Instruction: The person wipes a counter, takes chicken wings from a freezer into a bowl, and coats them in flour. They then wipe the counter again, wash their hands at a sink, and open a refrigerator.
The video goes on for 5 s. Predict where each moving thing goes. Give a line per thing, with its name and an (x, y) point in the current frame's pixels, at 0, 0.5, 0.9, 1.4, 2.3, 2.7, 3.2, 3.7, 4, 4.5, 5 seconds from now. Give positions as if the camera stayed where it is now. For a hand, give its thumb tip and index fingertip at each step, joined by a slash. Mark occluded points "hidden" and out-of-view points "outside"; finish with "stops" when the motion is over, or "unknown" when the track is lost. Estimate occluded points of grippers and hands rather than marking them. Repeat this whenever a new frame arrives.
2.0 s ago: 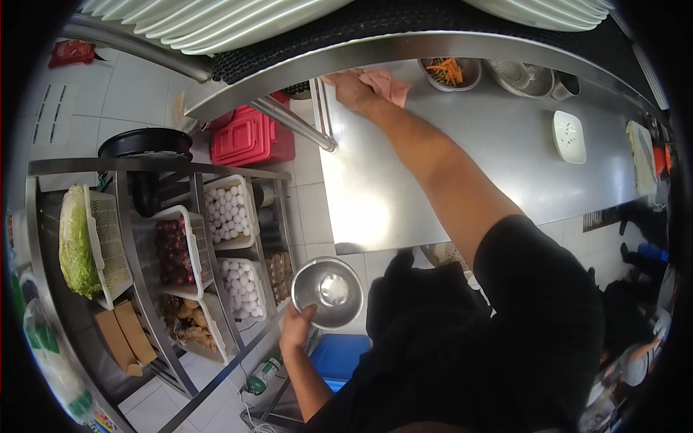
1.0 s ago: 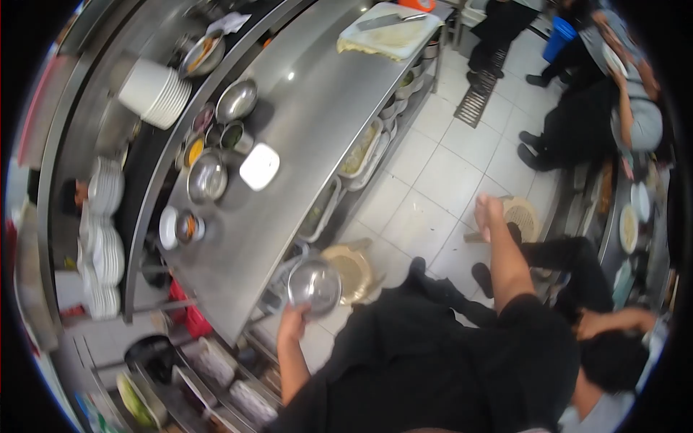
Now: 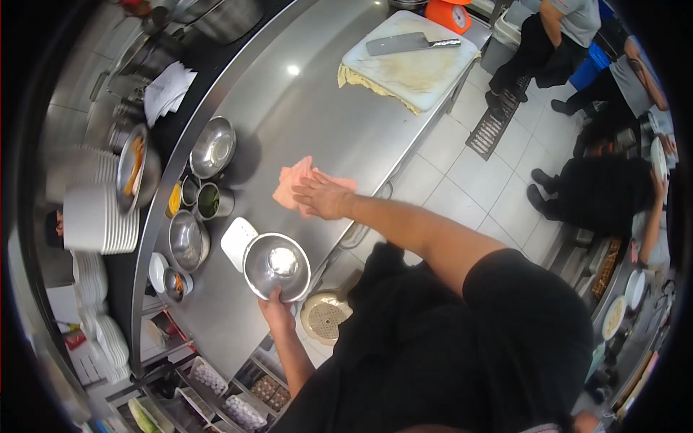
pink cloth: (303, 184) (479, 162) (518, 209) (522, 157) (530, 153) (470, 85) (391, 130) (338, 147) stops
small steel bowl: (276, 267) (297, 190) (329, 135) (373, 23) outside outside outside outside outside outside outside
white square dish: (237, 241) (237, 241) (237, 241) (237, 241) (237, 241) (237, 241) (237, 241) (242, 243) (244, 246) (253, 232) (272, 297)
left hand: (276, 288)/(264, 279) (291, 208)/(282, 202) (336, 153)/(327, 155) (377, 30)/(367, 33) (427, 43)/(429, 46) (488, 61)/(472, 62) (388, 145)/(373, 141) (242, 261)/(247, 267) (248, 265)/(246, 264) (267, 254)/(263, 258) (288, 317)/(287, 318)
right hand: (305, 205)/(301, 195) (474, 163)/(472, 155) (520, 190)/(522, 191) (524, 134)/(521, 143) (530, 129)/(529, 137) (467, 59)/(455, 70) (385, 124)/(372, 121) (351, 159)/(337, 147) (377, 107)/(373, 95) (404, 13)/(410, 7) (396, 2)/(395, 4)

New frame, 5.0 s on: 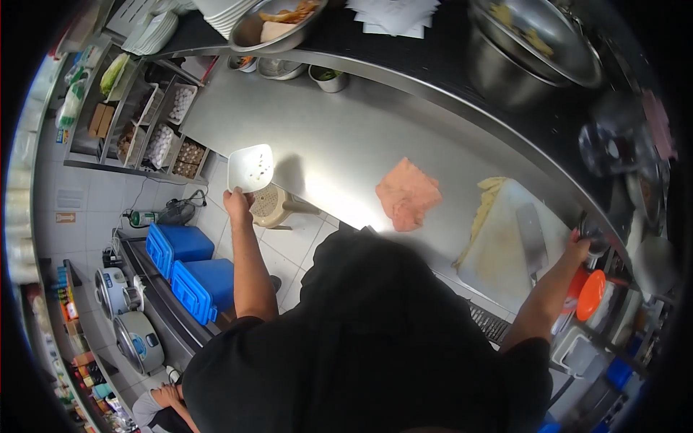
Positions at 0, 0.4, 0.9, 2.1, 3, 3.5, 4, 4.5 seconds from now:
pink cloth: (407, 194) (407, 194) (407, 194) (319, 158) (296, 153) (278, 50) (281, 70) (299, 23)
small steel bowl: (592, 235) (420, 132) (264, 142) (253, 126) (322, 106) stops
white square dish: (250, 169) (292, 132) (265, 177) hidden hidden hidden hidden hidden
stack of steel bowls: (591, 238) (418, 137) (268, 146) (257, 132) (328, 113) stops
perforated steel colander: (280, 68) (280, 68) (280, 68) (280, 68) (283, 56) (213, 141) (211, 123) (212, 105)
left hand: (238, 187)/(238, 185) (270, 138)/(273, 138) (257, 152)/(261, 147) (246, 142)/(250, 139) (268, 72)/(274, 76) (198, 164)/(203, 161) (204, 144)/(208, 143) (212, 137)/(213, 137)
right hand: (587, 233)/(584, 231) (423, 165)/(425, 165) (298, 144)/(313, 152) (308, 166)/(307, 149) (285, 161)/(285, 145) (273, 55)/(280, 49) (274, 73)/(275, 66) (290, 28)/(299, 21)

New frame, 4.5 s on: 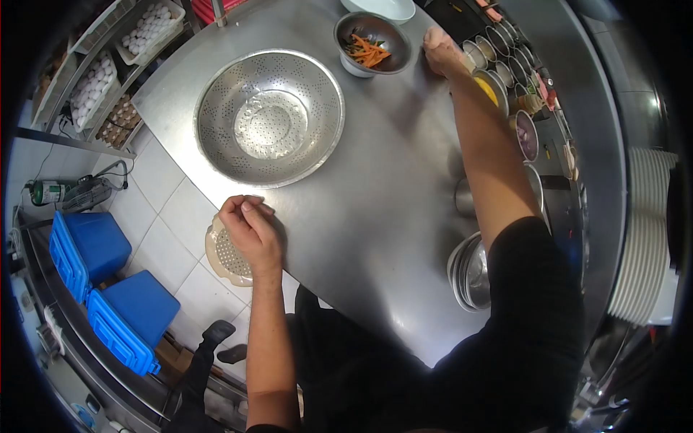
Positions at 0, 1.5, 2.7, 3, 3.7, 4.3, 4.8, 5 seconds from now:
pink cloth: (435, 41) (447, 119) (399, 118) (402, 196) (392, 354) (495, 370) (500, 368) (507, 357)
perforated steel colander: (270, 118) (270, 118) (259, 132) (208, 120) (434, 135) (441, 112) stops
wide steel bowl: (534, 189) (534, 189) (534, 189) (534, 189) (534, 189) (528, 197) (524, 203) (537, 227)
left hand: (246, 203)/(244, 197) (252, 203)/(243, 191) (218, 181)/(219, 164) (155, 202)/(155, 176) (411, 154)/(403, 144) (523, 295)/(517, 275) (514, 192)/(512, 191) (522, 217)/(518, 217)
right hand: (426, 40)/(438, 39) (452, 129)/(458, 116) (397, 133)/(396, 118) (297, 344)/(293, 342) (385, 352)/(378, 346) (480, 372)/(485, 366) (475, 358)/(487, 353) (483, 346)/(495, 341)

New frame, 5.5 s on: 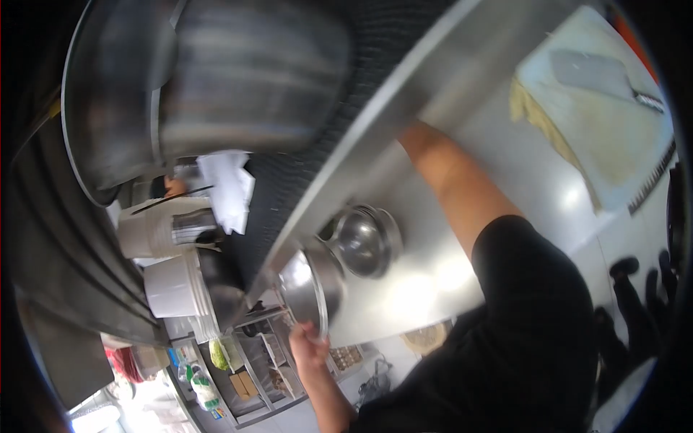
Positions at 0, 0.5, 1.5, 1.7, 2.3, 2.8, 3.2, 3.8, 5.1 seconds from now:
pink cloth: hidden hidden (463, 162) (467, 164) (371, 317) (387, 304) (407, 341) (483, 343) hidden
small steel bowl: (360, 242) (360, 242) (360, 242) (360, 242) (365, 245) (338, 279) (306, 303) (628, 256) hidden
wide steel bowl: (311, 287) (313, 300) (361, 147) hidden hidden hidden hidden (403, 169) hidden
left hand: (306, 326)/(309, 320) (310, 332)/(314, 327) (344, 158)/(354, 152) (332, 199)/(348, 192) (363, 261)/(365, 255) (327, 292)/(319, 284) (288, 312)/(291, 303) (586, 253)/(582, 223) unknown
right hand: (382, 99)/(381, 86) (351, 181)/(349, 179) (471, 165)/(461, 164) (478, 174)/(464, 155) (398, 320)/(379, 317) (425, 292)/(409, 289) (417, 337)/(409, 334) (659, 237)/(630, 236) unknown

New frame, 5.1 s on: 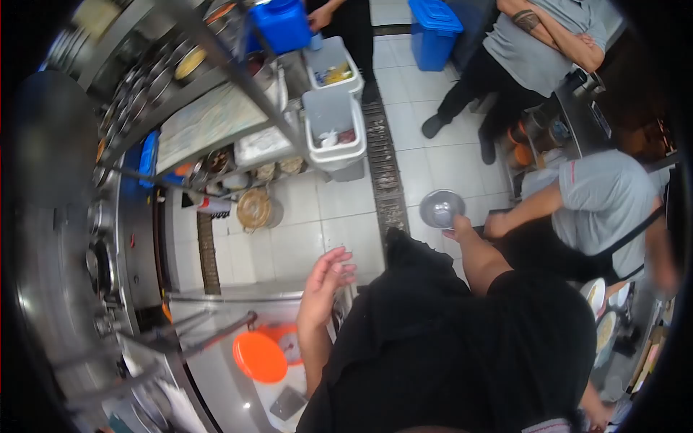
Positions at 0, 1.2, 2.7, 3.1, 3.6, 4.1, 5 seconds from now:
small steel bowl: (442, 209) (434, 30) outside outside outside outside outside
left hand: (337, 264)/(343, 250) outside outside outside outside outside outside
right hand: (453, 217)/(452, 215) (434, 27)/(432, 30) outside outside outside outside outside

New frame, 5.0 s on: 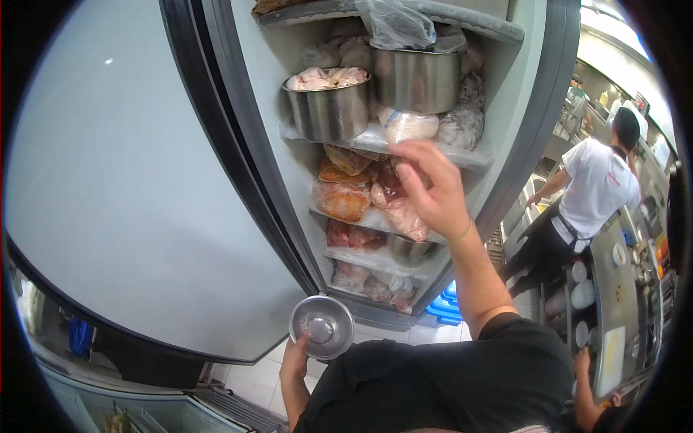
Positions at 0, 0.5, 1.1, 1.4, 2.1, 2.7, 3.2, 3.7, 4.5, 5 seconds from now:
small steel bowl: (322, 327) (287, 315) (292, 210) (294, 160) (284, 141) (284, 141) (288, 158) (294, 152) (289, 156) (293, 182)
raw chicken wings: hidden hidden hidden hidden (291, 72) (270, 122) (292, 178) (298, 173) (294, 176) (308, 206)
raw chicken wings: hidden hidden hidden hidden hidden hidden hidden hidden (275, 95) (290, 196)
left hand: (305, 332)/(303, 327) (266, 320)/(273, 315) (258, 211)/(275, 206) (261, 167)/(282, 164) (250, 147)/(260, 144) (244, 145)/(268, 140) (248, 161)/(273, 155) (258, 158)/(271, 149) (250, 161)/(273, 153) (255, 187)/(279, 179)
right hand: (403, 168)/(397, 149) (321, 112)/(320, 100) (286, 94)/(308, 85) (295, 88)/(313, 87) (280, 93)/(285, 81) (262, 133)/(250, 122) (276, 95)/(278, 90) (296, 82)/(310, 89) (267, 113)/(278, 109) (293, 136)/(292, 131)

